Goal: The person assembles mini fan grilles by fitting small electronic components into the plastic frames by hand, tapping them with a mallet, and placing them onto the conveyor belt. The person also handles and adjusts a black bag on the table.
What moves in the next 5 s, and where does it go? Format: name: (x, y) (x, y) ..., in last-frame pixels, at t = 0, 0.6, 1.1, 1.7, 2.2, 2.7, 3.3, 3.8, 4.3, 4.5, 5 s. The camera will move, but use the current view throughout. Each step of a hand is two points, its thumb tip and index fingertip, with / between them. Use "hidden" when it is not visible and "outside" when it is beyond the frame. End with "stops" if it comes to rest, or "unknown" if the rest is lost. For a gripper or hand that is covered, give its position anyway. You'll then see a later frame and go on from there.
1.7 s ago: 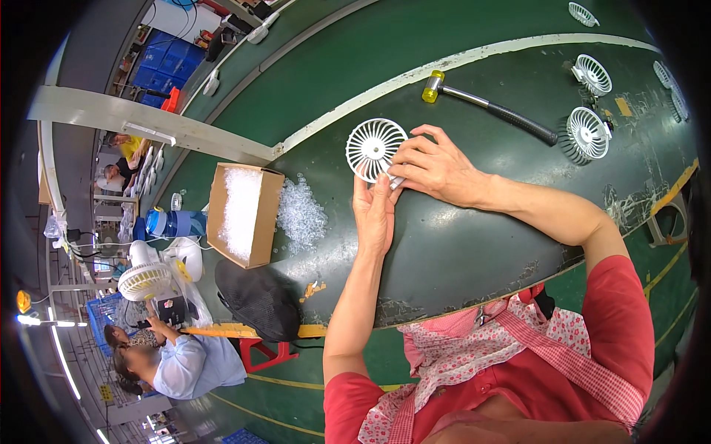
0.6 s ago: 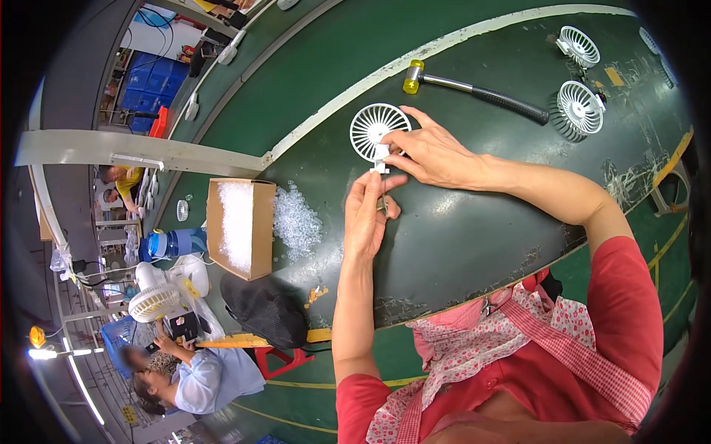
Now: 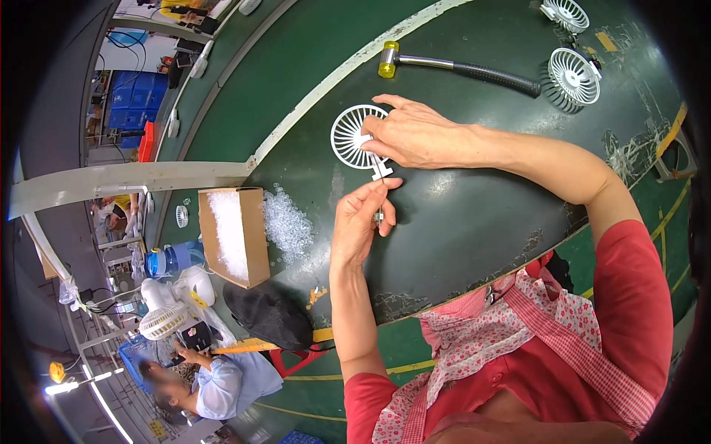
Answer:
white fan grille with wired circuit board: (362, 138) (358, 136) (359, 138) (356, 134) (356, 139) (342, 139) (351, 135) (353, 184) (325, 184) (332, 178) (358, 173)
left hand: (380, 184)/(396, 183) (375, 182)/(389, 170) (371, 182)/(387, 175) (362, 180)/(381, 171) (358, 182)/(382, 186) (346, 182)/(375, 181) (320, 187)/(341, 175) (375, 188)/(354, 179) (362, 186)/(354, 179) (364, 185)/(356, 181) (376, 186)/(360, 190)
right hand: (367, 149)/(376, 137) (370, 165)/(365, 149) (372, 166)/(368, 147) (378, 184)/(363, 167) (380, 184)/(373, 171) (379, 187)/(363, 179) (378, 163)/(370, 155) (374, 180)/(364, 178) (378, 194)/(380, 186) (381, 186)/(385, 178) (377, 177)/(372, 177)

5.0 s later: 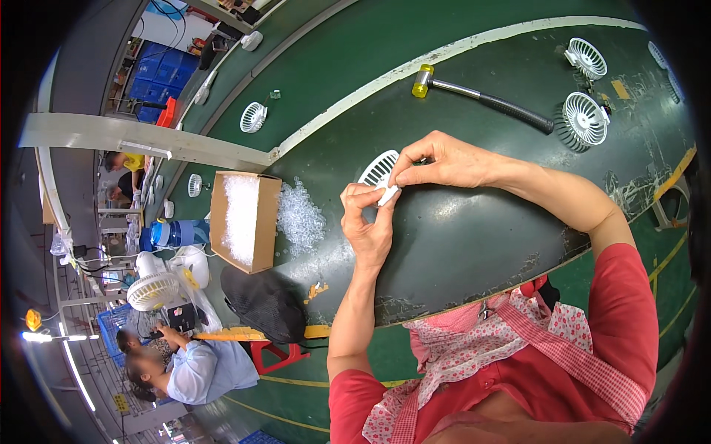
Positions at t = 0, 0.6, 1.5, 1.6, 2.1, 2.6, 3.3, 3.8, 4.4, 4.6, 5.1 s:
white fan grille with wired circuit board: (381, 178) (407, 180) (411, 179) (409, 180) (411, 185) (418, 176) stops
yellow-headed mallet with black grip: (483, 98) (483, 98) (470, 99) (454, 105) (478, 97) stops
left hand: (394, 193)/(380, 194) (412, 194)/(395, 170) (425, 201)/(409, 174) (425, 203)/(409, 177) (430, 207)/(409, 182) (434, 198)/(419, 173) (425, 204)/(409, 180) unknown
right hand: (400, 183)/(394, 184) (409, 147)/(412, 144) (461, 103)/(452, 90) (444, 109)/(429, 92) (425, 176)/(390, 172) outside/(286, 440) (497, 366)/(478, 427) (458, 411)/outside (527, 354)/(510, 427) (550, 338)/(530, 411) (520, 313)/(488, 327)

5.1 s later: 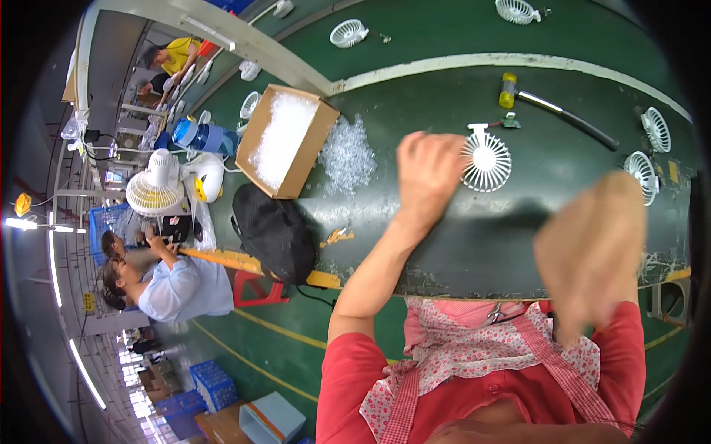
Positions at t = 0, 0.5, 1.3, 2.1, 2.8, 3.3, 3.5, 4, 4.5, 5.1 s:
white fan grille with wired circuit board: (483, 162) (479, 163) (455, 184) (460, 168) (466, 167) (472, 171) (475, 178) (474, 167) (480, 151) (505, 27)
left hand: (459, 161)/(455, 141) (365, 120)/(354, 113) (360, 119)/(358, 113) (431, 132)/(436, 121) (431, 131)/(436, 120) (434, 140)/(435, 130) (440, 148)/(439, 140) (427, 141)/(424, 131) (442, 151)/(438, 139) (444, 136)/(434, 115)
right hand: (581, 314)/(551, 319) (492, 129)/(479, 122) (457, 150)/(456, 147) (463, 132)/(461, 128) (464, 134)/(463, 130) (462, 140)/(462, 134) (460, 147)/(460, 139) (461, 142)/(463, 135) (462, 151)/(461, 140) (473, 38)/(476, 26)

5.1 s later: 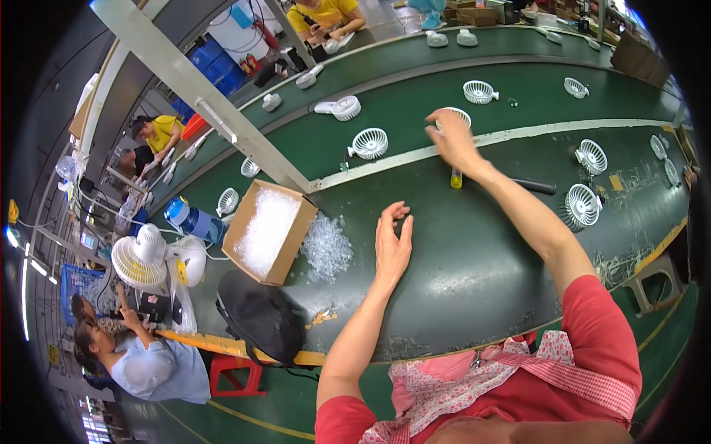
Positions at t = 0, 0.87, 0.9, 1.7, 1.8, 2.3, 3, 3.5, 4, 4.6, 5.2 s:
white fan grille with wired circuit board: (452, 121) (509, 105) stops
white fan grille with wired circuit board: (370, 143) (410, 212) (411, 212) (389, 211) (388, 213) (405, 211) (428, 226) (427, 225) (429, 231) (424, 237) (422, 245)
yellow-headed mallet with black grip: (508, 182) (508, 182) (508, 182) (508, 182) (508, 182) (508, 182) (508, 182) (486, 173) (496, 185) (498, 179) (498, 179)
left hand: (411, 220)/(401, 203) (420, 237)/(430, 223) (421, 238)/(433, 224) (407, 224)/(407, 213) (407, 227)/(407, 218) (415, 226)/(409, 222) (438, 241)/(426, 220) (438, 243)/(426, 220) (354, 212)/(347, 203) (372, 213)/(367, 207) (400, 217)/(403, 207)
right hand: (428, 131)/(431, 119) (431, 224)/(414, 210) (430, 226)/(413, 207) (425, 224)/(425, 217) (421, 234)/(423, 228) (424, 215)/(418, 217) (446, 208)/(442, 201) (474, 173)/(462, 156) (460, 187)/(451, 175) (432, 209)/(428, 203) (427, 215)/(424, 208)

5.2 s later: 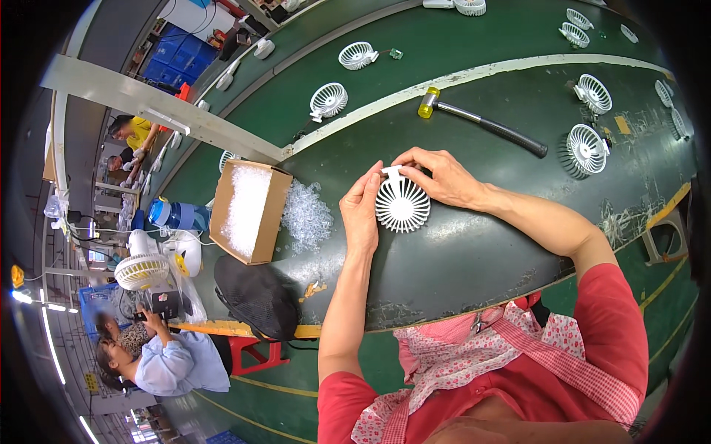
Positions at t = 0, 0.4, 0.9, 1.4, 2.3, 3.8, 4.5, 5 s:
white fan grille with wired circuit board: (402, 204) (408, 213) (403, 145) (439, 69) (439, 69) hidden hidden hidden
left hand: (375, 176)/(378, 164) (385, 185)/(386, 177) (366, 166)/(374, 158) (350, 169)/(352, 162) (223, 257)/(224, 276) (248, 291)/(229, 298) unknown
right hand: (403, 172)/(400, 164) (404, 178)/(400, 174) (415, 116)/(409, 109) (421, 127)/(404, 115) (292, 321)/(261, 289) (291, 319)/(263, 289) (293, 297)/(266, 277) (284, 301)/(270, 270)

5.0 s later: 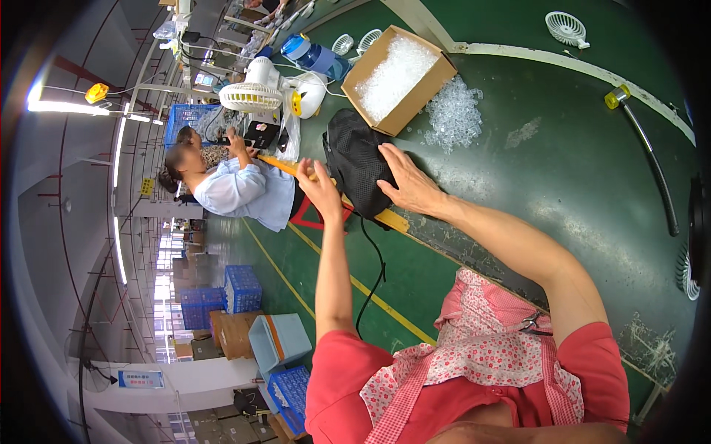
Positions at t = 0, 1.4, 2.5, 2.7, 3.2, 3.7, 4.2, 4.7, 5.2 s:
black mesh bag: (359, 162) (350, 175) (343, 181) (348, 181) (363, 183) (359, 187) stops
left hand: (317, 162)/(305, 160) (313, 151)/(333, 146) (307, 172)/(299, 160) (318, 170)/(309, 155) (323, 163)/(315, 158) (332, 161)/(324, 149) (329, 149)/(324, 144) (334, 144)/(337, 138) (341, 140)/(334, 139)
right hand: (381, 183)/(383, 147) (364, 196)/(374, 151) (358, 198)/(374, 152) (365, 190)/(380, 154) (369, 189)/(376, 157) (365, 192)/(372, 157) stops

